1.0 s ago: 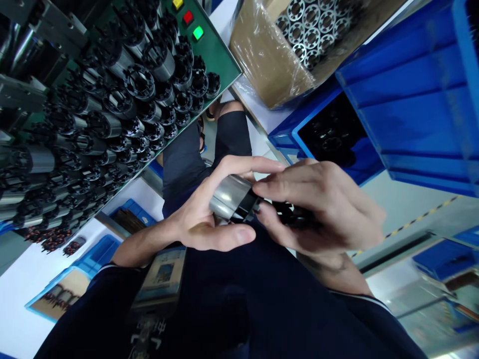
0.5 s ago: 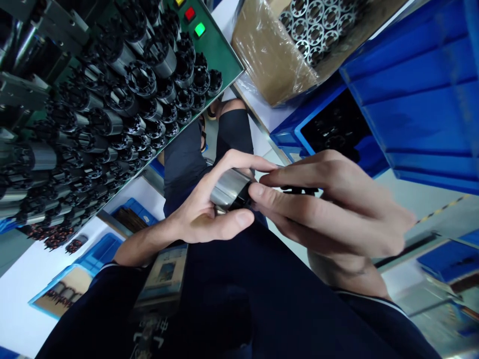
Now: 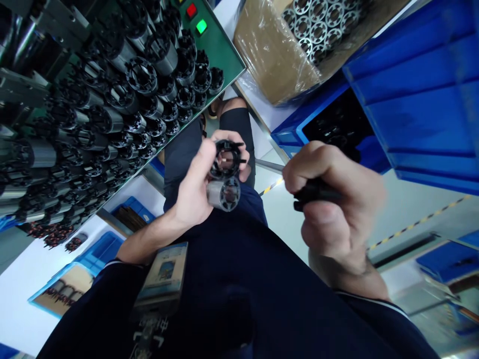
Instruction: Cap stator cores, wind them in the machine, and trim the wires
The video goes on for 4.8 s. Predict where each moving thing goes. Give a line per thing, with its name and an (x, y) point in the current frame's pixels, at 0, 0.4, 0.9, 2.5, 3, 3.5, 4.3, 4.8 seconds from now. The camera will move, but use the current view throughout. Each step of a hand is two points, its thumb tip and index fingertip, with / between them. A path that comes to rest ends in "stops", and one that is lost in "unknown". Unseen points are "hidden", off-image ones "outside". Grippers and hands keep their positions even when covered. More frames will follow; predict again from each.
steel stator core: (223, 160) (216, 142) (203, 145) (216, 142) (220, 146) (224, 149) (208, 170) (212, 173)
steel stator core: (223, 194) (220, 183) (212, 185) (215, 184) (231, 180) (254, 174) (223, 195) (214, 191)
black pronged end cap: (228, 157) (227, 141) (218, 144) (229, 138) (229, 134) (230, 130) hidden hidden
black pronged end cap: (316, 195) (245, 183) (231, 184) (230, 186) (239, 198) (265, 159) hidden hidden
left hand: (202, 129)/(240, 151) (194, 121)/(235, 131) (161, 108)/(228, 126) (208, 111)/(233, 138) unknown
right hand: (280, 211)/(289, 200) (232, 205)/(247, 169) (221, 201)/(234, 170) (239, 202)/(231, 178) (248, 202)/(237, 197) (234, 195)/(268, 157) (211, 199)/(219, 178) (321, 126)/(331, 118)

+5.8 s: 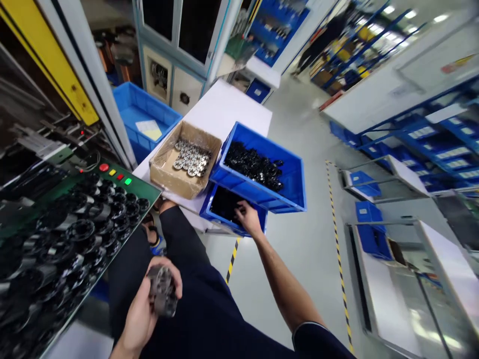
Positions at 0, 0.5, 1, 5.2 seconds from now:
steel stator core: (159, 281) (169, 268) (167, 271) hidden
steel stator core: (165, 303) (175, 293) (168, 297) hidden
black plastic end cap: hidden (193, 253) (185, 263) hidden
left hand: (160, 271)/(168, 265) (160, 258)/(182, 236) (158, 270)/(184, 248) unknown
right hand: (230, 205)/(234, 204) (187, 258)/(184, 262) (177, 268)/(174, 271) (237, 168)/(241, 156)

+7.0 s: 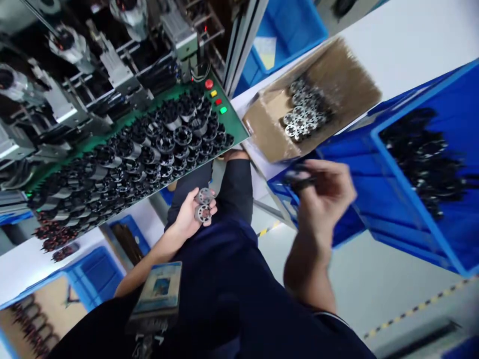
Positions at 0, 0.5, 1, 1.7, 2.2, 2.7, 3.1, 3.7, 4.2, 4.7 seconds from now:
steel stator core: (204, 196) (207, 194) (200, 193) (210, 187) (211, 189) (219, 186) (222, 183) (215, 205) (211, 202) (212, 197)
steel stator core: (203, 213) (203, 217) (204, 216) (211, 209) (214, 210) (221, 207) (236, 210) (213, 220) (210, 217) (212, 214)
black pronged end cap: (294, 178) (215, 199) (210, 195) (216, 187) (222, 189) (229, 186) (217, 177) hidden hidden hidden
black pronged end cap: (302, 181) (236, 207) (245, 210) (223, 209) (225, 211) (231, 209) (236, 198) hidden hidden hidden
left hand: (202, 185)/(214, 194) (199, 178)/(227, 182) (206, 185)/(219, 184) (204, 173)/(221, 179) (204, 179)/(224, 178) (211, 175)/(230, 176) (218, 185)/(215, 170) (219, 192)/(217, 198) (219, 194)/(211, 192) (222, 192)/(215, 190)
right hand: (305, 172)/(310, 164) (222, 200)/(215, 193) (236, 199)/(227, 187) (219, 223)/(219, 211) (221, 226)/(224, 213) (224, 224)/(229, 210) (230, 224)/(235, 202) (292, 190)/(284, 186) (300, 181)/(308, 177) (303, 187)/(307, 191)

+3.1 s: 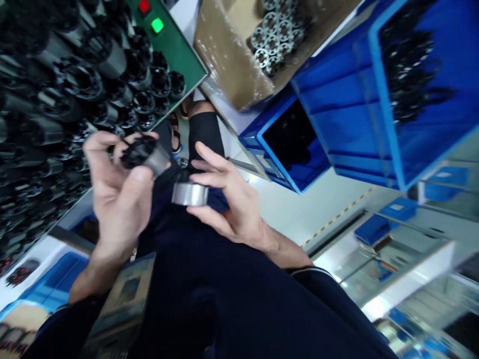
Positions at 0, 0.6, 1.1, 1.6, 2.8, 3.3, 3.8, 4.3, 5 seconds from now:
steel stator core: (153, 160) (177, 182) (167, 182) (167, 176) (168, 178) (185, 194) (176, 206) (175, 214) (163, 196)
steel stator core: (190, 193) (179, 201) (170, 202) (172, 198) (173, 197) (184, 219) (181, 236) (177, 233) (173, 228)
black plastic end cap: hidden hidden hidden hidden hidden (294, 153) (195, 207) (194, 218) (180, 200)
black plastic end cap: hidden hidden hidden hidden hidden hidden (218, 228) (216, 221) (215, 214)
left hand: (144, 165)/(131, 139) (176, 166)/(180, 172) (170, 172)/(169, 168) (174, 168)/(172, 164) (177, 169)/(175, 164) (165, 185)/(198, 174) (168, 210)/(204, 182) (179, 239)/(199, 188) (179, 208)/(192, 181)
right hand: (186, 214)/(185, 183) (264, 143)/(255, 140) (272, 129)/(279, 123) (275, 136)/(279, 140) (268, 139)/(270, 140) (282, 156)/(299, 152) (189, 235)/(193, 217) (178, 245)/(189, 236) (199, 228)/(205, 207)

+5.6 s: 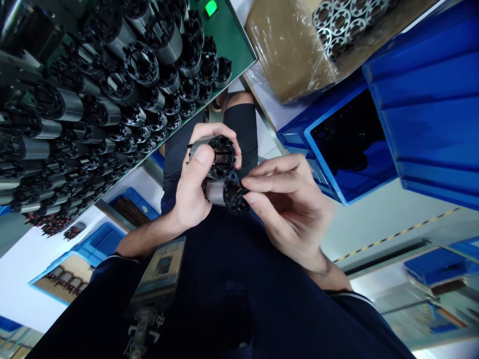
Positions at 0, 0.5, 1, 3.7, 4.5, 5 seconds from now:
steel stator core: (207, 156) (213, 151) (218, 148) hidden hidden hidden
black plastic end cap: (222, 157) (223, 152) (225, 148) hidden hidden hidden
black plastic end cap: (237, 192) (241, 185) (234, 182) hidden hidden hidden
right hand: (244, 193)/(242, 186) (250, 174)/(247, 168) (241, 177)/(237, 171) outside outside (467, 18)/(474, 4)

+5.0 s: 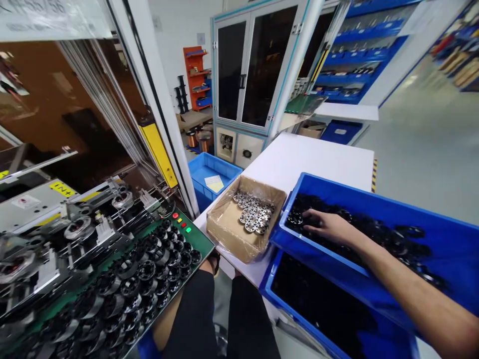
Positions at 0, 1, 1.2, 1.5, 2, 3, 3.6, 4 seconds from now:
steel stator core: hidden hidden hidden (249, 208) (234, 308) (200, 351) (202, 353) hidden
steel stator core: hidden hidden hidden hidden (230, 335) outside outside hidden
left hand: (247, 275)/(244, 266) (253, 223)/(251, 215) (254, 222)/(252, 215) (258, 213)/(254, 207) (229, 298)/(236, 309) (188, 335)/(215, 333) (197, 345)/(218, 337) unknown
right hand: (305, 228)/(303, 222) (319, 214)/(315, 202) (320, 214)/(313, 200) (321, 215)/(316, 197) (316, 214)/(319, 209) outside/(211, 342) outside/(216, 333) outside/(217, 338)

